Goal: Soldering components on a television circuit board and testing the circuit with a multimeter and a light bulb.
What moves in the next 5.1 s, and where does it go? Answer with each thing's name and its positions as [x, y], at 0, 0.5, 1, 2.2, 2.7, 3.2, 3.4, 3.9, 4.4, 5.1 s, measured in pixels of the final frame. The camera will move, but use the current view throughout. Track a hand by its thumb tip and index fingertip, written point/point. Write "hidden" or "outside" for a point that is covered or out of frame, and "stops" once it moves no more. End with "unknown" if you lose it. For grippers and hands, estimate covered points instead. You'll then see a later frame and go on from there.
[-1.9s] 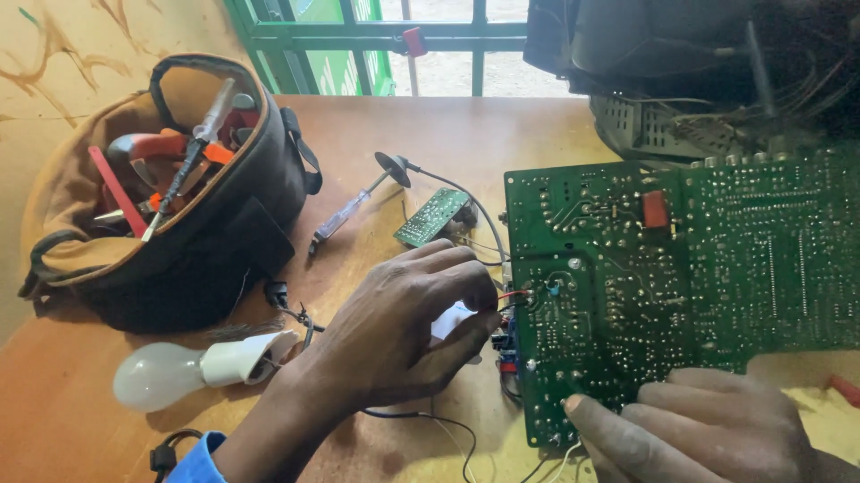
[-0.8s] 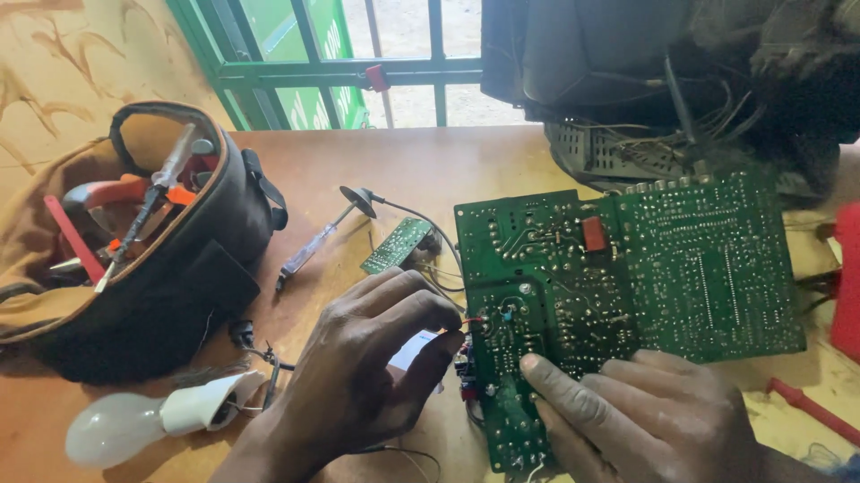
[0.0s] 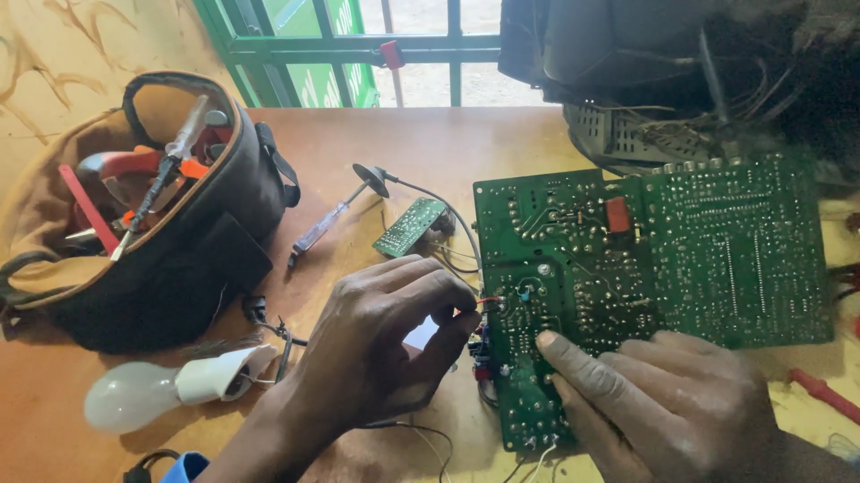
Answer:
left hand: [477, 309]/[464, 316] [475, 308]/[466, 308] [474, 306]/[464, 307] [482, 309]/[446, 327] [472, 313]/[453, 330] [462, 320]/[462, 329] [456, 319]/[459, 326] [403, 281]/[427, 281] [450, 314]/[451, 316] [442, 325]/[449, 325]
right hand: [559, 375]/[547, 333] [558, 375]/[550, 329] [556, 374]/[551, 333] [560, 383]/[554, 349] [556, 394]/[552, 352] [557, 380]/[553, 351] [556, 380]/[556, 352] [560, 381]/[557, 351] [558, 378]/[555, 353] [565, 396]/[560, 353]

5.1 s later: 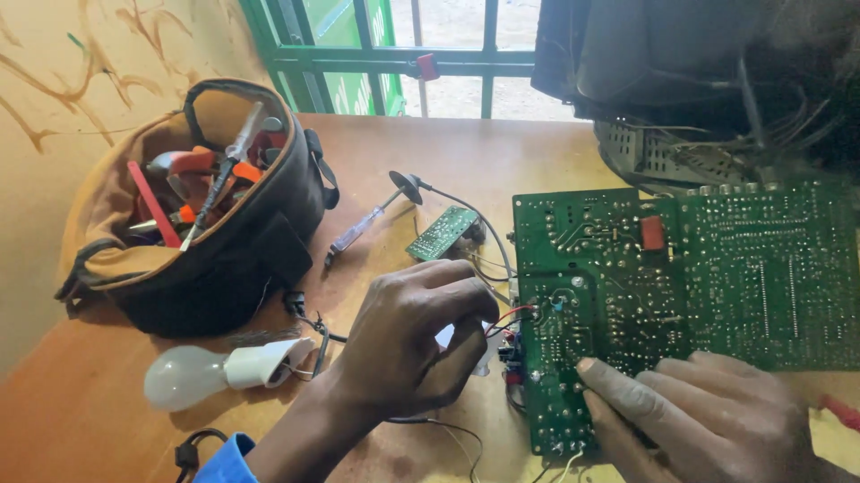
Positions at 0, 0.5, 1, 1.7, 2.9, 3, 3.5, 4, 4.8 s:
left hand: [476, 329]/[483, 330] [470, 321]/[484, 329] [469, 315]/[480, 328] [469, 325]/[481, 326] [77, 425]/[77, 422] [33, 460]/[43, 460] outside outside [150, 452]/[151, 456]
right hand: [590, 405]/[587, 364] [585, 385]/[585, 354] [579, 384]/[580, 359] [595, 375]/[590, 329] [145, 463]/[88, 425] outside/[61, 452] outside outside outside

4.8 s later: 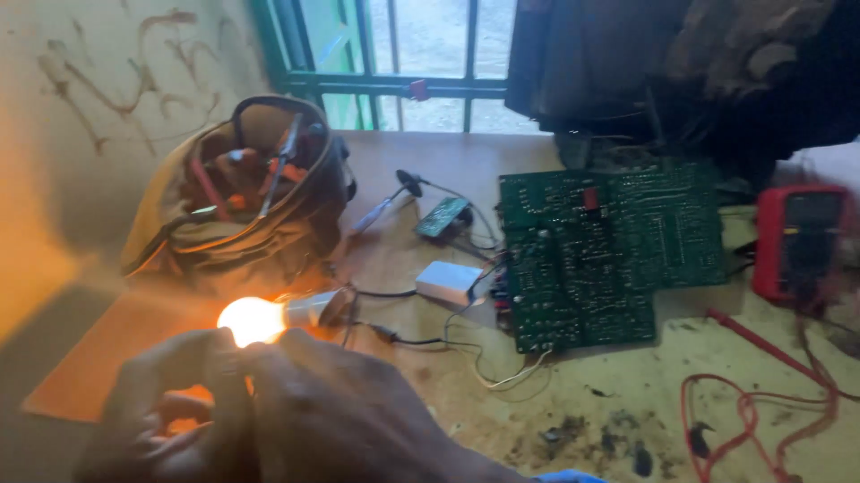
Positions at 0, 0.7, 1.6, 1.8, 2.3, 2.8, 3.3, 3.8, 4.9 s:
red multimeter probe: [755, 339] [755, 339] [755, 339] [755, 339] [755, 339] [755, 339] [755, 339] [827, 360] [854, 312]
left hand: [229, 382]/[229, 387] [718, 267]/[698, 286] [784, 287]/[760, 285] [794, 298]/[771, 321] [811, 246]/[801, 259] [826, 318]/[806, 351] outside/[839, 365] outside [855, 284]/[827, 300]
right hand: [221, 435]/[210, 418] [748, 278]/[735, 268] [786, 277]/[780, 263] [809, 260]/[799, 250] outside [855, 215]/[840, 213] [839, 236]/[828, 243] [848, 372]/[854, 362] [826, 302]/[817, 279]

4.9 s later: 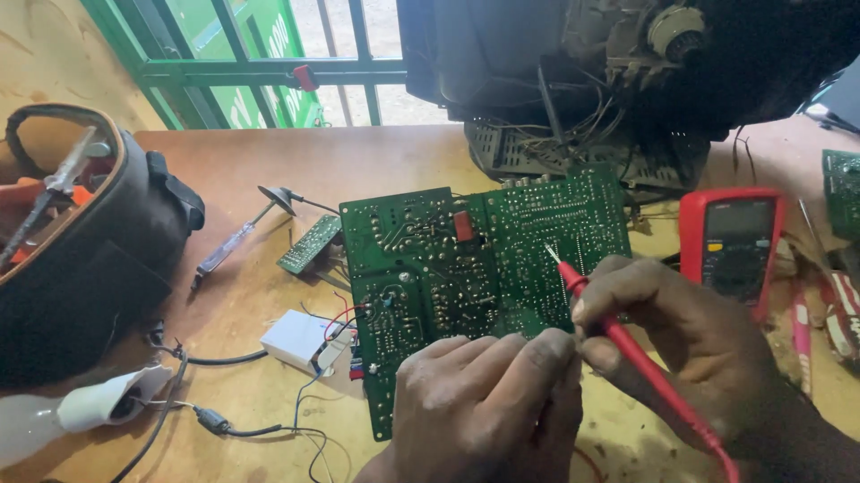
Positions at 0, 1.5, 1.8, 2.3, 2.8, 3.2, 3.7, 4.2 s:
red multimeter probe: [629, 346] [599, 349] [598, 352] [597, 352] [605, 339] [602, 332] [598, 324] [588, 310]
left hand: [576, 347]/[564, 359] [551, 343]/[554, 353] [553, 345]/[565, 325] [544, 346]/[558, 327] [559, 346]/[564, 342] [557, 351]/[561, 338] [555, 363]/[580, 334] [569, 378]/[558, 414]
right hand: [588, 347]/[580, 322] [581, 361]/[561, 310] [579, 362]/[562, 308] [570, 357]/[557, 307] [573, 339]/[564, 305] [568, 339]/[557, 301] [566, 333]/[553, 291] [563, 315]/[548, 273]

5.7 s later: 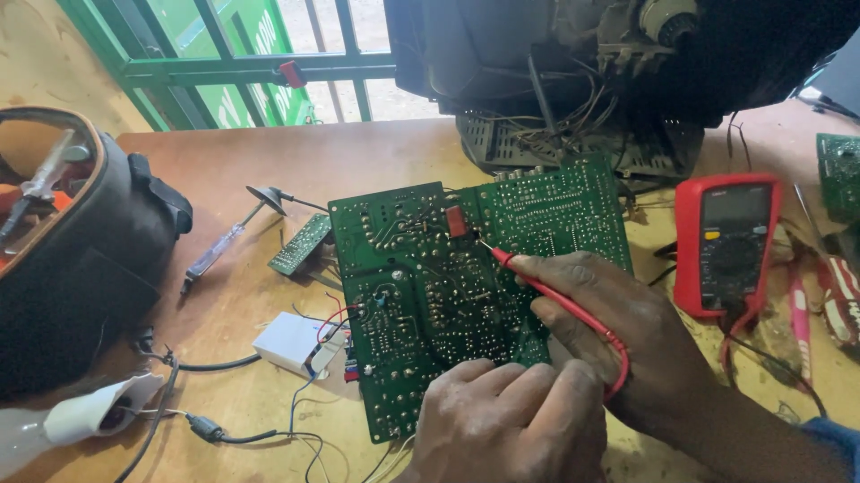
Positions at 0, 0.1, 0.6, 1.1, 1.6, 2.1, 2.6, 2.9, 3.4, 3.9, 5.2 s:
red multimeter probe: [555, 297] [557, 297] [554, 296] [558, 298] [570, 335] [557, 350] [557, 350] [552, 347] [547, 351] [545, 353] [570, 343]
left hand: [582, 368]/[568, 405] [582, 369]/[569, 403] [580, 369]/[566, 409] [579, 371]/[568, 404] [587, 447]/[578, 467] [587, 467]/[577, 482] [594, 476]/[589, 479] [584, 459]/[576, 476] [571, 436]/[573, 453] [624, 421]/[587, 448] [532, 354]/[540, 310]
right hand: [544, 307]/[515, 259] [545, 309]/[515, 261] [543, 309]/[516, 260] [545, 307]/[517, 267] [546, 338]/[516, 307] [531, 354]/[499, 324] [531, 353]/[501, 317] [525, 351]/[499, 320] [525, 357]/[495, 325] [521, 365]/[493, 328] [552, 358]/[541, 315]

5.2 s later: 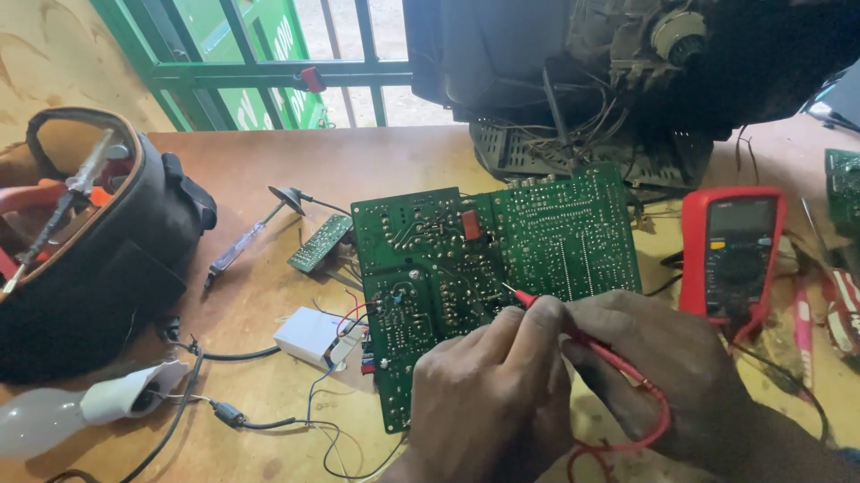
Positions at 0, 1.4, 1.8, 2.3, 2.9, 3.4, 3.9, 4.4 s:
red multimeter probe: [585, 341] [572, 343] [573, 344] [567, 354] [588, 360] [586, 362] [561, 353] [570, 356]
left hand: [548, 349]/[556, 309] [541, 343]/[552, 307] [541, 349]/[551, 304] [553, 342]/[564, 300] [557, 353]/[583, 314] [558, 354]/[579, 311] [546, 349]/[552, 303] [547, 346]/[562, 312]
right hand: [567, 354]/[557, 314] [569, 364]/[556, 319] [571, 366]/[552, 320] [585, 366]/[559, 341] [584, 364]/[582, 362] [572, 368]/[577, 359] [573, 360]/[555, 344] [575, 367]/[557, 353]

